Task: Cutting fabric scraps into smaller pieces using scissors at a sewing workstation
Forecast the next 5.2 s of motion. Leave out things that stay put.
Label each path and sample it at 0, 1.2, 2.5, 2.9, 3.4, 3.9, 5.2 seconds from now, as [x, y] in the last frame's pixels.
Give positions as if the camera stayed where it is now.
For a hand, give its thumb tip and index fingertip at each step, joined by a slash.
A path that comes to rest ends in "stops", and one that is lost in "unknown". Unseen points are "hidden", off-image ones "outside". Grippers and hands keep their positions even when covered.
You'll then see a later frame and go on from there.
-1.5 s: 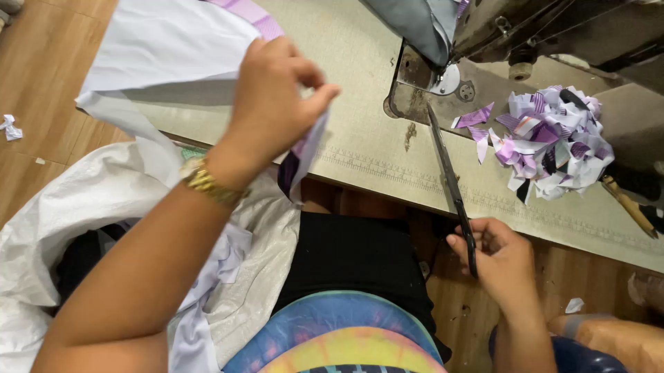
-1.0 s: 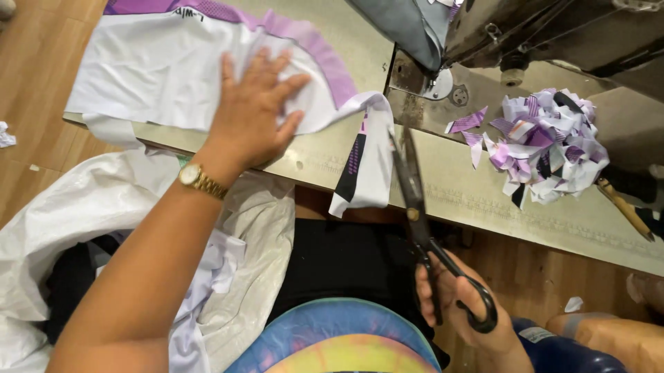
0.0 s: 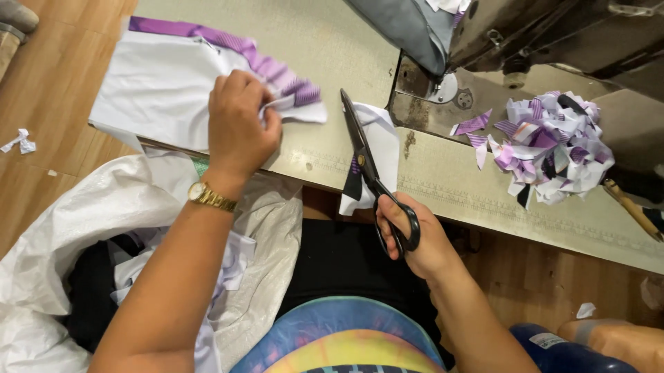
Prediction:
black tailor's scissors: [371, 174] [488, 214] [447, 229] [445, 264] [437, 245] [420, 234] [394, 194]
large white fabric panel with purple trim and lettering: [192, 83] [147, 207] stops
wedge-shaped white, black and purple fabric scrap: [373, 155] [333, 90] [331, 105] [332, 109] [353, 123] [355, 129] [339, 130]
left hand: [267, 109]/[265, 106] [293, 16]/[272, 63] [335, 140]/[311, 103] [354, 168]/[315, 113] [332, 154]/[338, 130] [352, 168]/[363, 144] [348, 174]/[364, 156]
right hand: [382, 197]/[381, 217] [493, 263]/[501, 258] [456, 282]/[458, 283] [477, 310]/[456, 312] [459, 293]/[447, 301] [444, 280]/[420, 286] [407, 235]/[401, 252]

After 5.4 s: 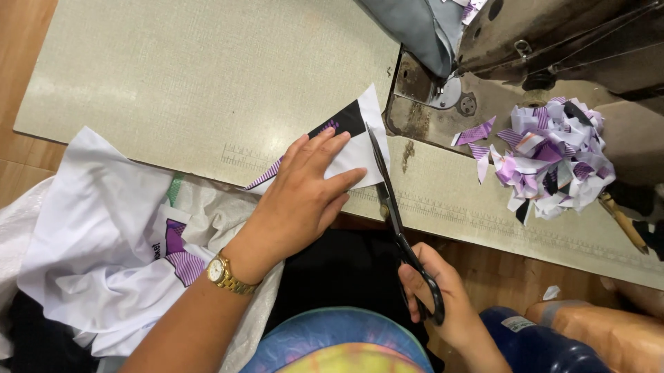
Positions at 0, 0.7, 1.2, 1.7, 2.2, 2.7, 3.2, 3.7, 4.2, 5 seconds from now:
black tailor's scissors: [393, 212] [391, 195] [417, 228] [474, 246] [432, 243] [412, 255] [406, 237] [402, 223] [401, 213] [465, 251]
wedge-shaped white, black and purple fabric scrap: [337, 147] [338, 158] [303, 129] [294, 116] [294, 116] [333, 151] [331, 153] [328, 159] [327, 163] [339, 167]
plain white fabric offcut: hidden hidden [404, 170] [366, 180] hidden hidden hidden hidden hidden hidden
left hand: [344, 194]/[364, 175] [344, 201]/[357, 185] [337, 175]/[336, 125] [360, 213]/[353, 217] [319, 207]/[309, 155] [357, 229]/[364, 170] [348, 231]/[364, 176] [347, 236]/[361, 181] [345, 239]/[361, 189] [365, 236]/[375, 176]
right hand: [400, 265]/[408, 280] [403, 236]/[410, 259] [427, 269]/[432, 291] [492, 293]/[468, 298] [453, 291]/[426, 296] [439, 307]/[406, 311] [421, 293]/[413, 300] [416, 273]/[405, 288] [420, 260]/[410, 279] [480, 305]/[461, 309]

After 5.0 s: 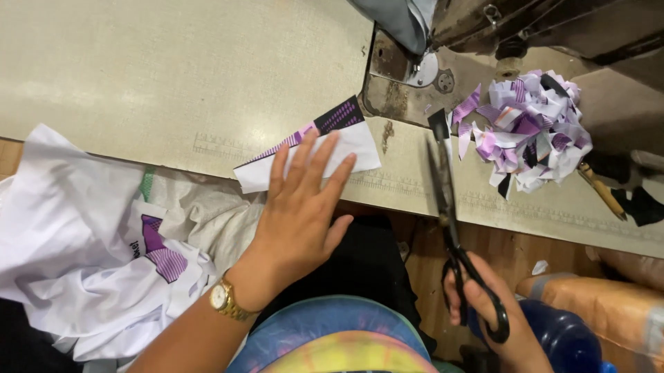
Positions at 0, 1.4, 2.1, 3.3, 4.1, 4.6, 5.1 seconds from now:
black tailor's scissors: [448, 228] [394, 211] [445, 236] [395, 217] [450, 232] [402, 238] [401, 231]
wedge-shaped white, black and purple fabric scrap: [316, 148] [330, 168] [341, 158] [338, 166] [348, 160] [346, 164] [346, 165]
white fabric strip with black tip: [442, 137] [455, 149] [455, 149] [455, 149] hidden hidden hidden
left hand: [348, 218]/[354, 157] [332, 246]/[356, 190] [355, 231]/[370, 168] [342, 239]/[357, 181] [348, 225]/[348, 172] [337, 232]/[348, 179] [335, 231]/[348, 180]
right hand: [464, 279]/[447, 285] [408, 260]/[405, 274] [468, 288]/[444, 290] [411, 268]/[403, 281] [464, 285]/[446, 288] [421, 296]/[409, 301] [420, 285]/[419, 297]

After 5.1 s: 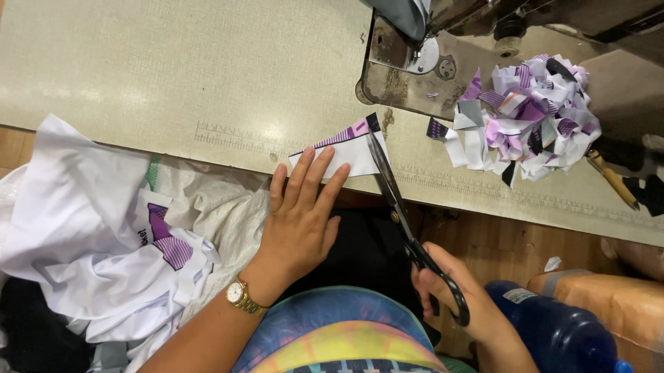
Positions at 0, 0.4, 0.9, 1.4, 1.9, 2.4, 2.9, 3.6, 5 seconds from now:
black tailor's scissors: [402, 218] [406, 200] [445, 221] [398, 227] [407, 248] [392, 215] [394, 219] [399, 200] [427, 238]
short white fabric strip with black tip: hidden [392, 138] [459, 130] hidden hidden hidden hidden hidden hidden
left hand: [336, 219]/[347, 167] [334, 219]/[346, 167] [340, 213]/[342, 160] [332, 212]/[345, 162] [331, 207]/[345, 160] [330, 209]/[345, 161] [331, 205]/[347, 162] [330, 211]/[348, 162] [328, 196]/[338, 156]
right hand: [420, 271]/[420, 284] [416, 250]/[426, 258] [459, 274]/[444, 277] [422, 284]/[410, 288] [443, 302]/[420, 307] [401, 265]/[400, 275] [412, 273]/[403, 284] [417, 238]/[402, 250] [461, 288]/[433, 293]

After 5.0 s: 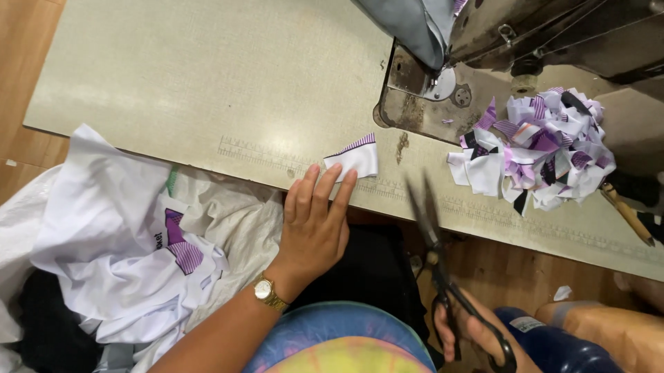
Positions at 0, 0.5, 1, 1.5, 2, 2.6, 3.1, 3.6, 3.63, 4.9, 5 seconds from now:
black tailor's scissors: [436, 261] [395, 233] [396, 227] [406, 226] [449, 233] [419, 258] [407, 244] [403, 237] [401, 234] [526, 201] [543, 194]
pile of white and purple fabric clippings: [542, 147] [542, 147] [542, 147] [542, 147] [542, 147] [542, 147] [542, 147] [542, 147] [542, 147] [566, 148] [572, 148]
left hand: [340, 213]/[352, 175] [340, 213]/[354, 178] [339, 214]/[354, 179] [336, 214]/[355, 179] [339, 213]/[352, 178] [337, 216]/[355, 178] [337, 220]/[361, 184] [337, 219]/[361, 183] [337, 219]/[361, 184] [159, 253]/[87, 207] [112, 261]/[23, 221]
right hand: [468, 314]/[439, 317] [417, 290]/[399, 294] [414, 280]/[410, 293] [422, 279]/[425, 292] [465, 283]/[449, 294] [448, 311]/[433, 319] [431, 298]/[426, 308] [423, 293]/[430, 303] [421, 289]/[427, 300] [541, 228]/[525, 252] [559, 221]/[534, 243]

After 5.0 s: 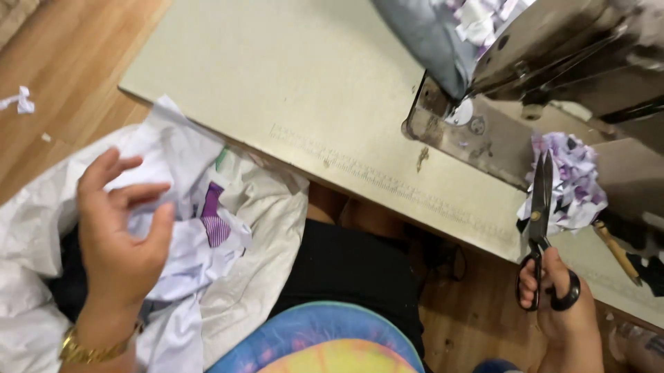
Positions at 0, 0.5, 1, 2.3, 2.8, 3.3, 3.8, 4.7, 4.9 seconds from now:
black tailor's scissors: [538, 223] [537, 221] [496, 230] [448, 237] [446, 235] [371, 234] [435, 217] [401, 216] [415, 222]
large white fabric panel with purple trim and lettering: [178, 186] [178, 186] [171, 195] [285, 132] [320, 78] [279, 112] [298, 116] [297, 110] [290, 116]
left hand: [166, 207]/[115, 154] [199, 273]/[202, 243] [171, 200]/[132, 182] [280, 96]/[286, 85] [285, 61]/outside [243, 85]/[300, 63] [295, 112]/[311, 93] [311, 122]/[296, 85] [253, 127]/[231, 110]
right hand: [552, 248]/[529, 268] [566, 259]/[527, 274] [521, 273]/[494, 290] [461, 288]/[453, 298] [459, 290]/[451, 298] [386, 283]/[403, 291] [435, 252]/[451, 270] [415, 261]/[427, 278] [428, 268]/[432, 282]

